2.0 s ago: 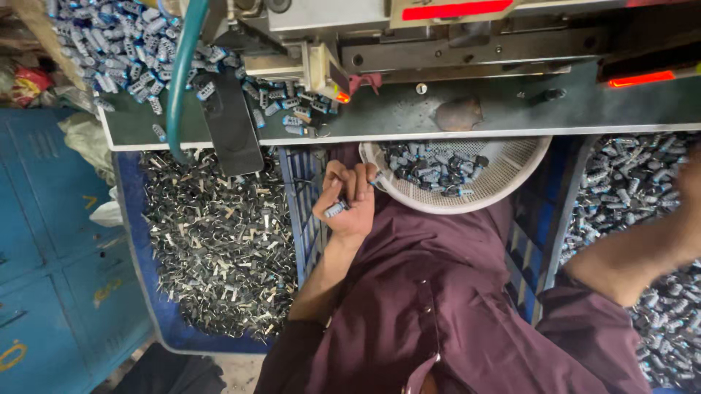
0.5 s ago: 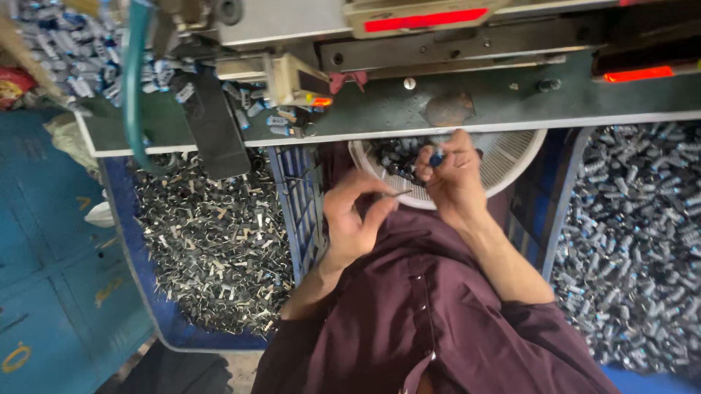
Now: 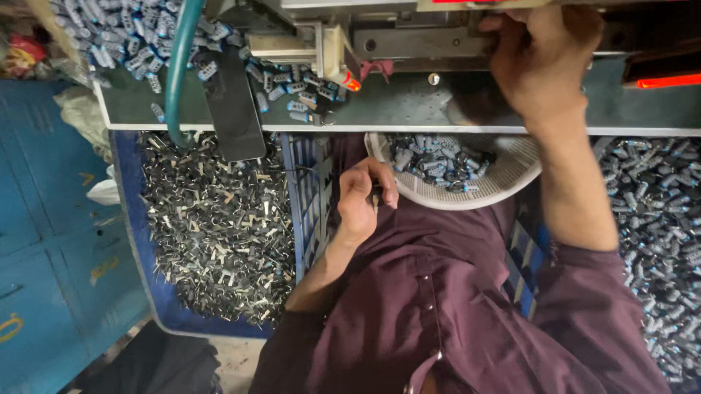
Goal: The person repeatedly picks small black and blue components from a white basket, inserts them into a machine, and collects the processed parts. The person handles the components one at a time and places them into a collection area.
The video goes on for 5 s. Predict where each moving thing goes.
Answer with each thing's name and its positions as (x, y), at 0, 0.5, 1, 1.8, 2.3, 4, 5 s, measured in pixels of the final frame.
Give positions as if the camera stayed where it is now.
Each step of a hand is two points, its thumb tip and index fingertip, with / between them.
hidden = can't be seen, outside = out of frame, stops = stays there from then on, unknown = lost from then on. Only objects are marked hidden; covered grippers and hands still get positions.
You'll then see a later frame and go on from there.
small blue and grey component: hidden hidden hidden (427, 175) (457, 161) hidden hidden
left hand: (358, 174)/(385, 186) (384, 176)/(382, 174) (315, 207)/(306, 195) (420, 178)/(417, 172) (417, 206)/(418, 194) (409, 179)/(411, 187) (364, 208)/(376, 202)

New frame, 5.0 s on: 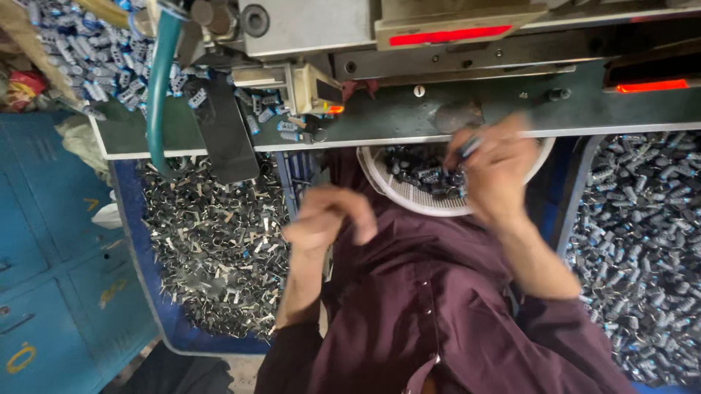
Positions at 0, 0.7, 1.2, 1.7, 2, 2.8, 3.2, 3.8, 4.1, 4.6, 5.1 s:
small blue and grey component: hidden hidden (412, 175) (430, 178) (439, 178) hidden hidden hidden hidden hidden hidden
small blue and grey component: hidden hidden hidden hidden hidden hidden hidden hidden (406, 182) (426, 186) (458, 166)
left hand: (359, 222)/(370, 215) (407, 163)/(407, 143) (429, 179)/(416, 167) (429, 188)/(421, 168) (427, 188)/(423, 174) (405, 198)/(394, 174) (400, 192)/(385, 165) (398, 192)/(387, 173) (391, 196)/(384, 179) (413, 193)/(406, 180) (363, 238)/(372, 228)
right hand: (464, 149)/(489, 139) (530, 112)/(523, 83) (687, 125)/(698, 105) (440, 174)/(439, 165) (447, 178)/(453, 169) (505, 26)/(495, 30) (518, 34)/(504, 35) (493, 16)/(494, 25) (446, 181)/(432, 175) (434, 184)/(450, 174) (455, 156)/(480, 149)

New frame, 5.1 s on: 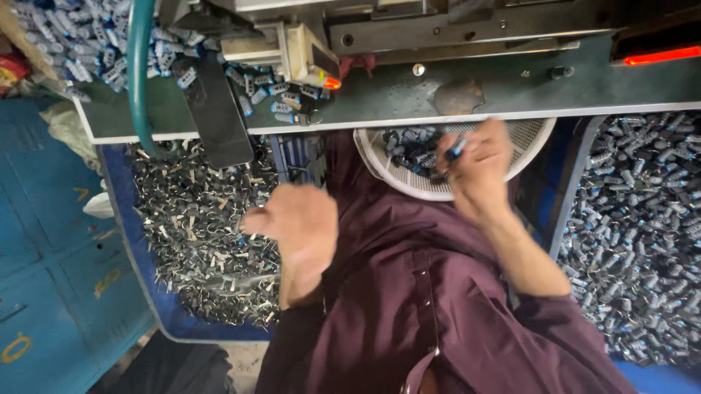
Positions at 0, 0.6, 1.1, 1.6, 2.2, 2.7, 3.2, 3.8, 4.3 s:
small blue and grey component: hidden hidden (410, 154) (397, 168) (438, 167) hidden hidden hidden hidden
left hand: (361, 221)/(369, 211) (410, 146)/(422, 130) (410, 162)/(417, 148) (421, 167)/(417, 149) (423, 172)/(421, 164) (398, 179)/(396, 179) (416, 158)/(424, 146) (413, 169)/(411, 158) (411, 156)/(412, 149)
right hand: (454, 137)/(480, 130) outside/(477, 6) unknown

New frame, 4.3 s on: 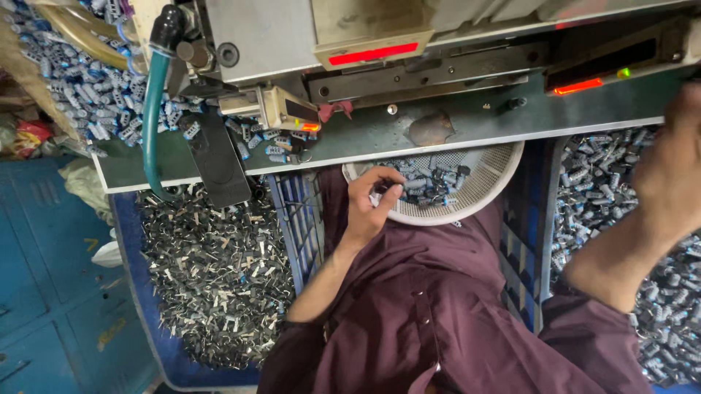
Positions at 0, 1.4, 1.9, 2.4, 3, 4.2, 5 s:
small blue and grey component: hidden hidden hidden hidden (406, 194) (432, 169) hidden
left hand: (398, 186)/(399, 179) (371, 188)/(382, 195) (368, 197)/(365, 200) (373, 201)/(369, 201) (395, 200)/(389, 190) (255, 321)/(263, 298) (466, 244)/(463, 235)
right hand: (692, 107)/(662, 99) (453, 44)/(436, 40) unknown

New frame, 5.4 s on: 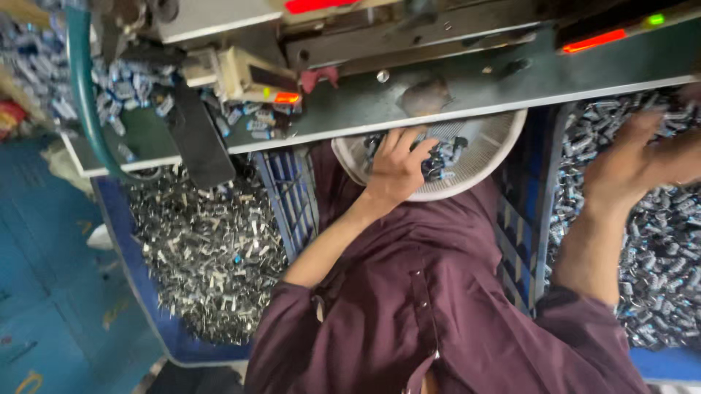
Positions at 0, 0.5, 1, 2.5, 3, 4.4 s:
small blue and grey component: hidden hidden (385, 164) (488, 136) (457, 131) hidden
left hand: (428, 160)/(438, 147) (425, 162)/(428, 162) (405, 154)/(404, 159) (376, 213)/(367, 215) (372, 181)/(374, 177) (397, 187)/(398, 176)
right hand: (638, 102)/(650, 100) (679, 103)/(693, 77) (608, 130)/(632, 114) (476, 147)/(486, 135) (456, 131)/(471, 118) (401, 190)/(400, 178)

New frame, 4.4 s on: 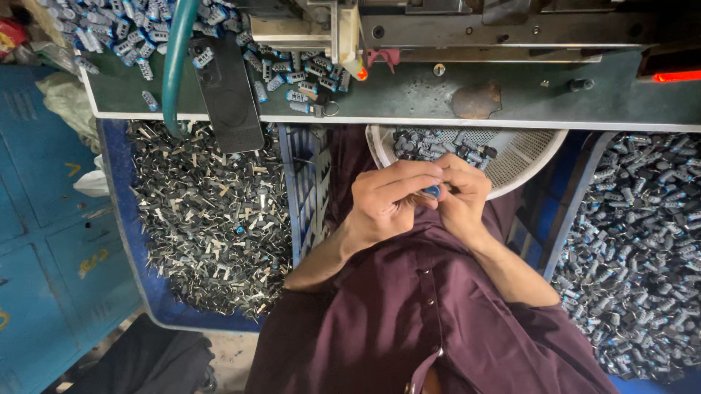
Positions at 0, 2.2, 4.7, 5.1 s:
small blue and grey component: hidden hidden (424, 165) (433, 177)
left hand: (428, 186)/(435, 175) (393, 185)/(401, 184) (413, 166)/(429, 149) (418, 182)/(407, 176)
right hand: (427, 189)/(426, 177) (622, 167)/(651, 141) (607, 162)/(639, 136) (424, 181)/(436, 161)

